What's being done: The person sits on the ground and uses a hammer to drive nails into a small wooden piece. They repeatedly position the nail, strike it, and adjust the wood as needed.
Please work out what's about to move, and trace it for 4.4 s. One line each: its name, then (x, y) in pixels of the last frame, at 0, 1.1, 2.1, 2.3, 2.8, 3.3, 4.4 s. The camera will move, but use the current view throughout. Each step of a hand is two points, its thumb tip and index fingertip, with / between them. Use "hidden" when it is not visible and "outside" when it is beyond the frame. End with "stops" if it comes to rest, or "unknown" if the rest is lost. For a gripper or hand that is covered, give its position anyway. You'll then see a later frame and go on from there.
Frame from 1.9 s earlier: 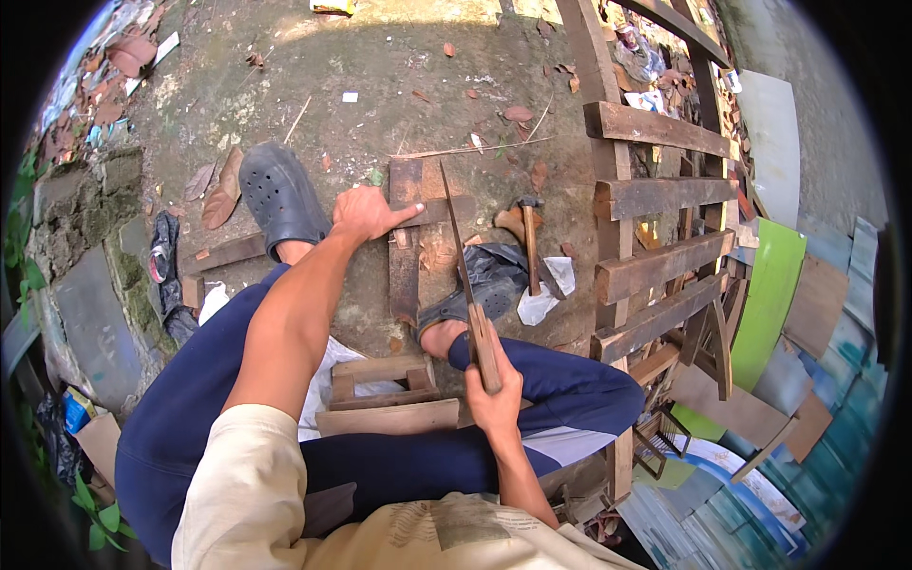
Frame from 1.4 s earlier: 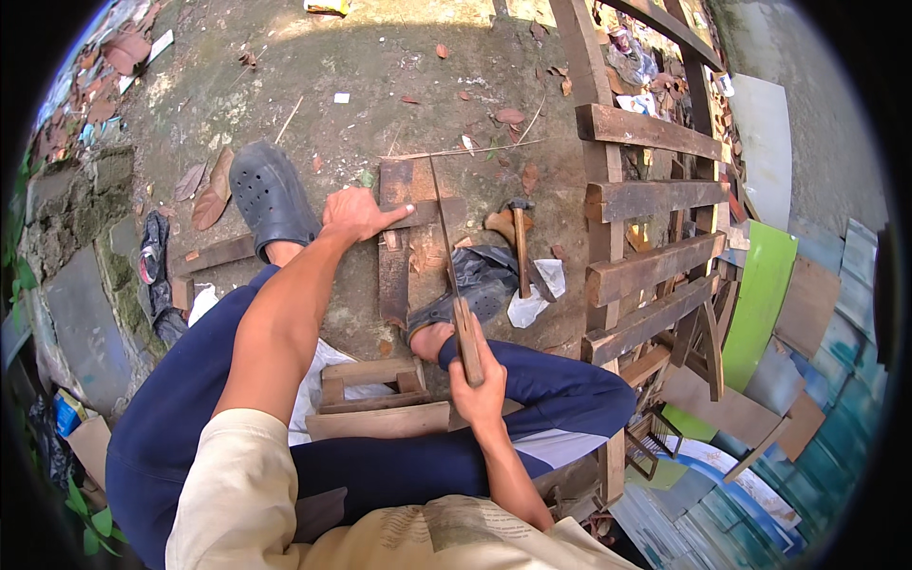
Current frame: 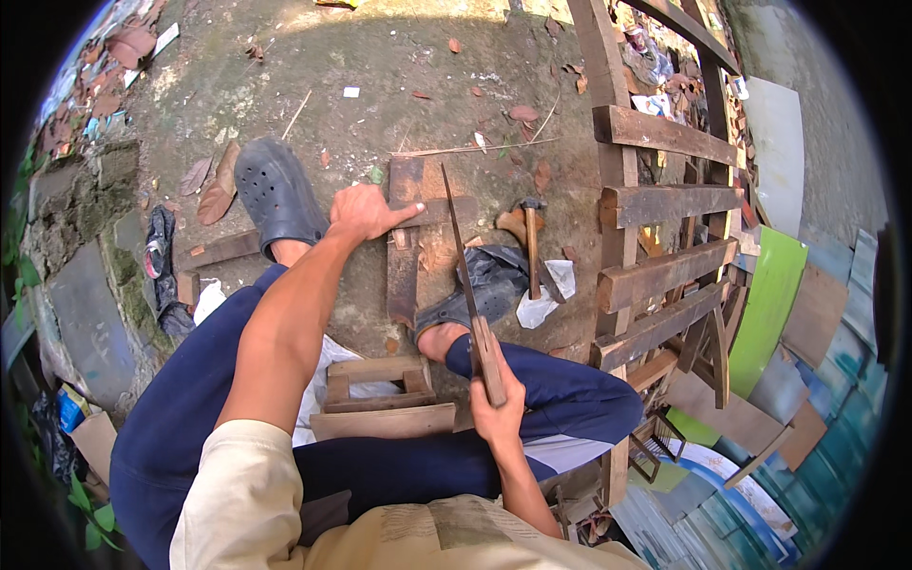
hand saw with wooden handle: (466, 282) (465, 281) (488, 330) (472, 331) (474, 339) (478, 336) (462, 252)
left hand: (422, 211)/(367, 213) (420, 209)/(365, 216) (417, 217)/(369, 198) (416, 222)/(369, 201) (422, 227)/(371, 204) (422, 237)/(374, 202) (415, 235)/(372, 205)
right hand: (475, 369)/(492, 320) (469, 368)/(488, 317) (487, 416)/(511, 380) (476, 418)/(499, 382) (469, 428)/(494, 390) (468, 406)/(500, 357) (445, 326)/(468, 282)

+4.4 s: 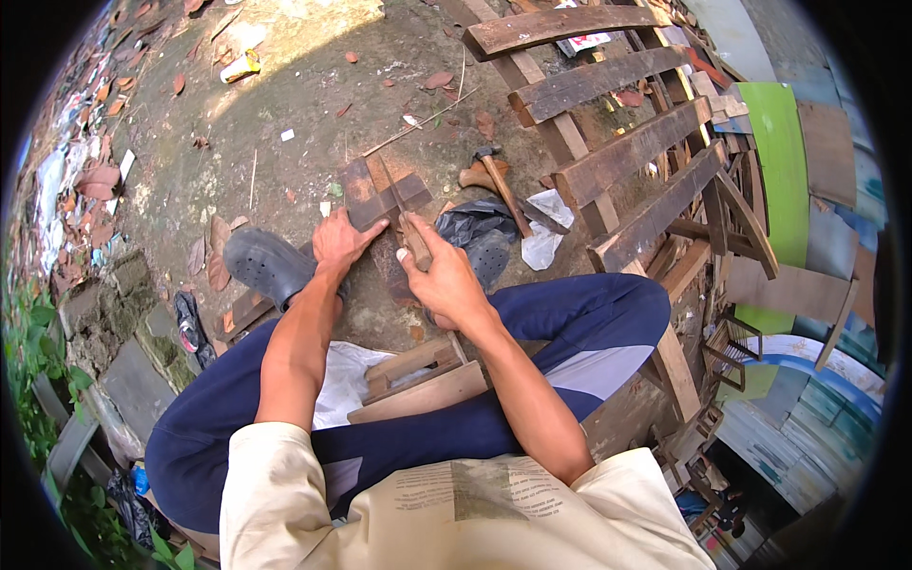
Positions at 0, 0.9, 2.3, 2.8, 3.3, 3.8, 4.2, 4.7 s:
hand saw with wooden handle: (402, 211) (405, 216) (445, 284) (431, 268) (406, 207) stops
right hand: (413, 280)/(423, 235) (420, 286)/(428, 237) (457, 357)/(462, 290) (448, 341)/(450, 273) (419, 284)/(426, 229) (417, 275)/(425, 222) (416, 279)/(420, 226) (419, 287)/(426, 234)

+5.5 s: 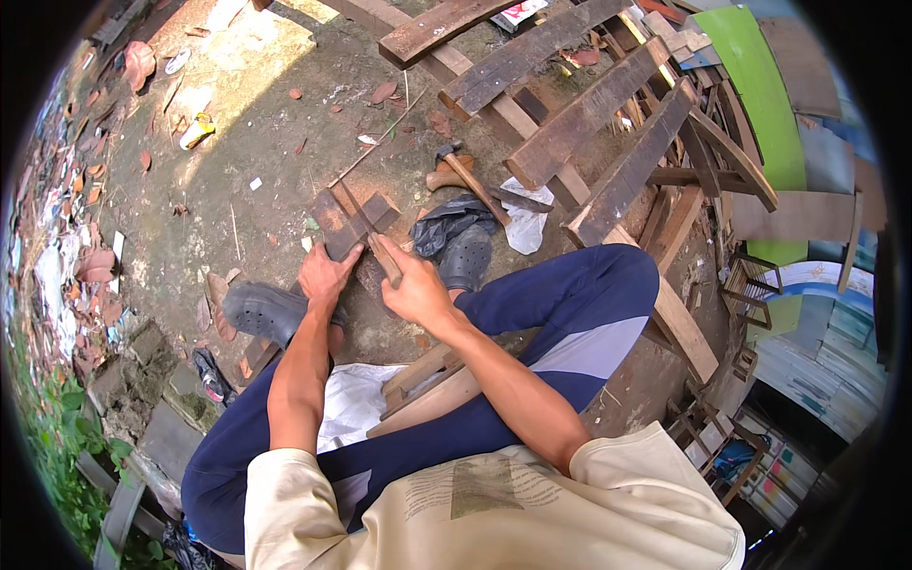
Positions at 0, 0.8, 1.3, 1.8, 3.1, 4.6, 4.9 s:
hand saw with wooden handle: (370, 232) (408, 281) (368, 233) (374, 238) (411, 301) (371, 241) (381, 255)
right hand: (407, 311)/(401, 258) (434, 336)/(419, 277) (414, 307)/(404, 256) (411, 311)/(403, 254) (445, 371)/(432, 308) (424, 332)/(417, 269) (421, 331)/(410, 282)

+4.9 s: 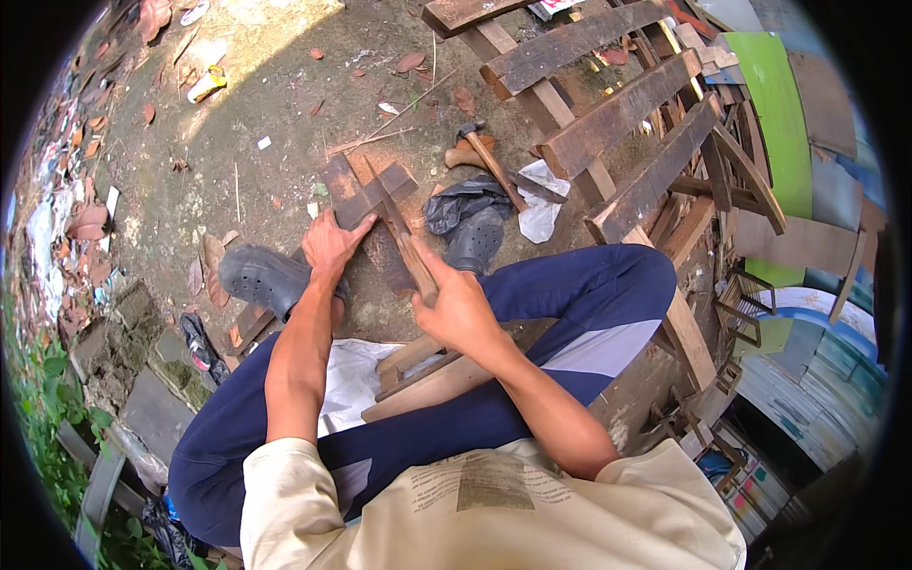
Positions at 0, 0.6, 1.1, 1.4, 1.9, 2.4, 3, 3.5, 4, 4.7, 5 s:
hand saw with wooden handle: (398, 228) (416, 257) (438, 289) (544, 300) (493, 274) (446, 276) (433, 294) (426, 288) (399, 263) (398, 249) (409, 261)
left hand: (375, 221)/(332, 218) (373, 219)/(330, 217) (367, 211)/(328, 215) (365, 205)/(324, 189) (435, 257)/(435, 233) (379, 223)/(343, 189) (375, 230)/(328, 198) (372, 231)/(326, 215) stops
right hand: (434, 312)/(426, 259) (445, 335)/(446, 267) (472, 367)/(474, 301) (558, 386)/(575, 330) (533, 369)/(560, 303) (487, 350)/(487, 295) (470, 365)/(474, 305) (473, 372)/(476, 315) (407, 284)/(408, 231) (400, 281)/(415, 225) (409, 302)/(422, 258)

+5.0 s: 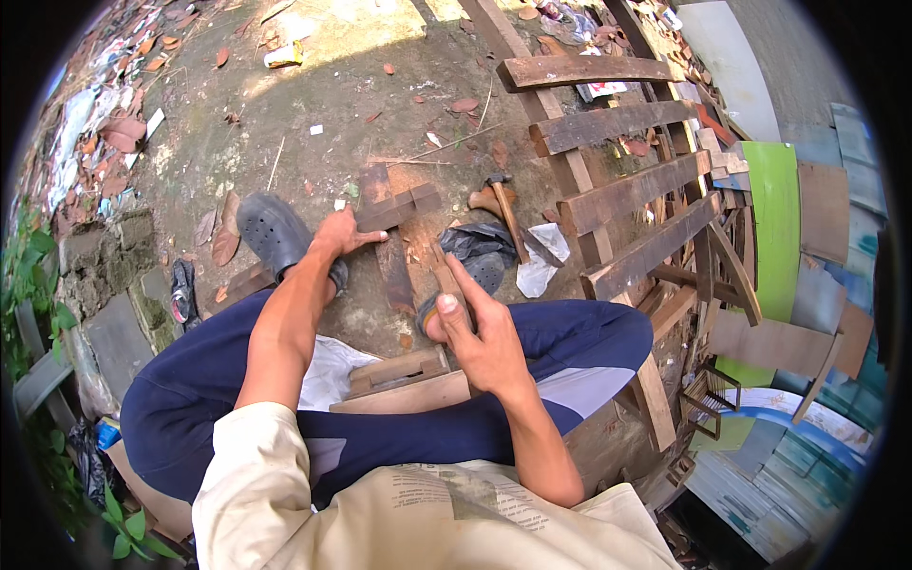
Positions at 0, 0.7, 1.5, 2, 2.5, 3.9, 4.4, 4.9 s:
hand saw with wooden handle: (436, 259) (434, 258) (412, 210) (418, 244) (522, 332) (415, 294) (389, 239) (392, 220)
left hand: (385, 238)/(345, 215) (385, 239)/(345, 214) (377, 236)/(337, 218) (372, 232)/(340, 218) (440, 256)/(434, 212) (374, 232)/(356, 207) (360, 229)/(357, 203) (357, 229)/(355, 209)
right hand: (430, 290)/(444, 264) (433, 286)/(447, 251) (412, 238)/(432, 217) (409, 266)/(433, 236) (538, 406)/(543, 358) (417, 342)/(431, 299) (376, 251)/(404, 233) (364, 221)/(400, 208)

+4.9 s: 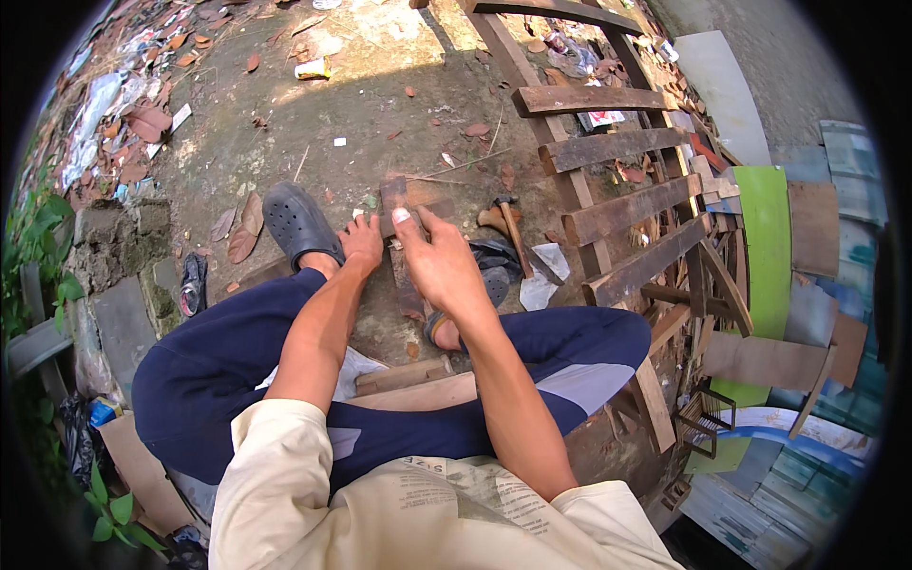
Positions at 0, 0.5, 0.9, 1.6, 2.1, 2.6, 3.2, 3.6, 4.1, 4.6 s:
hand saw with wooden handle: (415, 224) (498, 291) (535, 291) (488, 217) (474, 200) (460, 183) (447, 165) stops
long dark wooden slat: (343, 251) (356, 238) (389, 252) (408, 276) (394, 234) (388, 213) (390, 211) (382, 208) (370, 208) (371, 248)
hammer with wooden handle: (514, 235) (514, 235) (514, 235) (514, 235) (514, 235) (514, 235) (510, 229) (503, 219) (489, 223) (510, 239)
left hand: (372, 239)/(371, 220) (369, 238)/(365, 220) (426, 279)/(430, 244) (364, 263)/(347, 239) (369, 242)/(349, 205) (365, 254)/(342, 222) (363, 259)/(340, 223) (366, 260)/(342, 224) (359, 251)/(350, 231) (359, 271)/(361, 259)
right hand: (396, 216)/(424, 212) (505, 353)/(508, 318) (518, 315)/(537, 274) (469, 269)/(482, 237) (537, 258)/(545, 237) (455, 227)/(467, 203) (497, 241)/(514, 227) (493, 231)/(501, 219) (488, 234)/(489, 221) (509, 246)/(513, 239)

